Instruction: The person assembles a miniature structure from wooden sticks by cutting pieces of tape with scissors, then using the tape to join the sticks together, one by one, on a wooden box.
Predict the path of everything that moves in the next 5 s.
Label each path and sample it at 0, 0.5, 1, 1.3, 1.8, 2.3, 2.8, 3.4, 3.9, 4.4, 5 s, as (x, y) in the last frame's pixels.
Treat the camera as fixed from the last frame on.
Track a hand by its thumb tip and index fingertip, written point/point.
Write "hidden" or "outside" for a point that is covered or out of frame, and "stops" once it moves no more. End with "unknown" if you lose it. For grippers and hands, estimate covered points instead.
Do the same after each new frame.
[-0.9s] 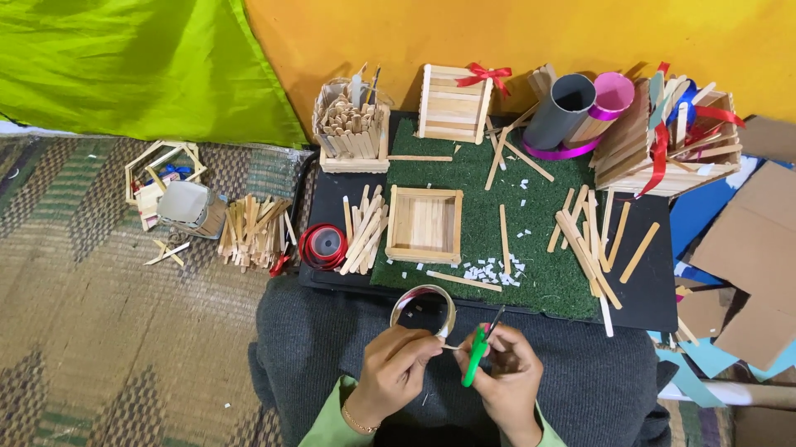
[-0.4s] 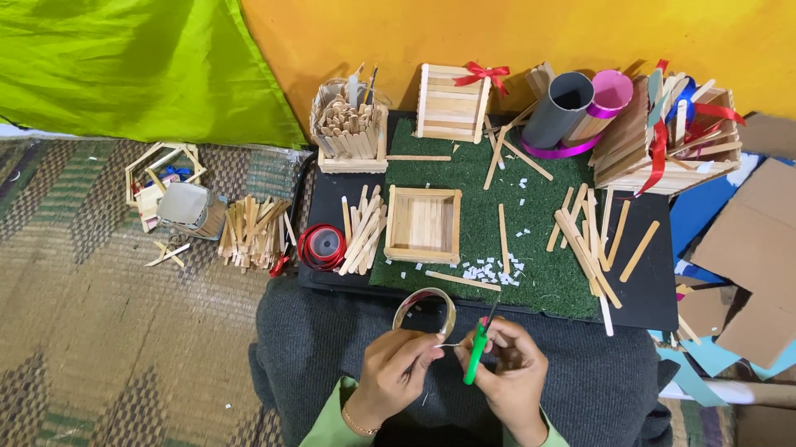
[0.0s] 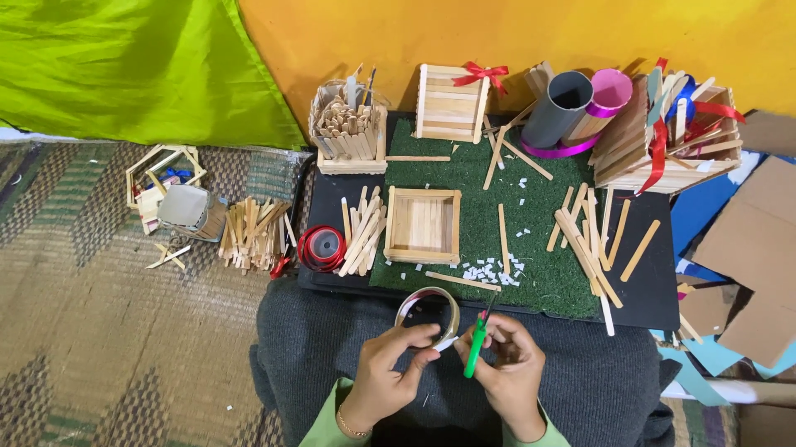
roll of white tape: (427, 318) (411, 308) (421, 335) (421, 332) (412, 318) (403, 329) (406, 332) (407, 332) (404, 331) (399, 335) (395, 316)
green-handled scissors: (479, 339) (499, 340) (470, 329) (464, 328) (495, 345) (443, 364) (445, 366) (447, 369) (450, 363) (459, 360) (454, 379)
left hand: (433, 355)/(436, 330) (416, 338)/(416, 328) (424, 351)/(424, 344) (425, 350)/(423, 343) (418, 329)/(415, 322) (412, 328)/(410, 322) (416, 335)/(416, 330) (413, 336)/(414, 331) (413, 335)/(414, 327) (408, 338)/(411, 329) (402, 330)/(405, 319)
right hand: (459, 354)/(479, 320) (478, 350)/(510, 320) (452, 345)/(471, 311) (444, 348)/(464, 309) (470, 354)/(507, 322) (432, 399)/(439, 361) (436, 399)/(442, 362) (440, 401)/(442, 376) (455, 390)/(444, 367) (478, 380)/(442, 362) (452, 416)/(446, 360)

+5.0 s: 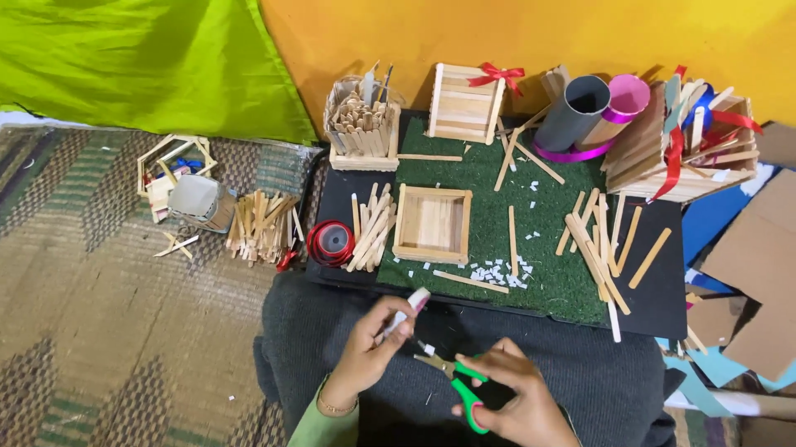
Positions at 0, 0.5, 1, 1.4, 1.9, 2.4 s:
roll of white tape: (404, 314) (413, 339) (417, 328) (437, 341) (432, 333) (404, 314)
green-handled scissors: (460, 380) (459, 388) (459, 394) (482, 354) (485, 349) (501, 346)
left hand: (411, 328)/(414, 318) (419, 361)/(429, 329) (417, 338)/(404, 318) (450, 358)/(435, 316) (448, 350)/(427, 311) (417, 322)/(391, 291)
right hand: (457, 416)/(453, 360) (473, 418)/(456, 369) (467, 431)/(461, 387) (459, 370)/(473, 341) (457, 364)/(477, 337) (474, 358)/(490, 330)

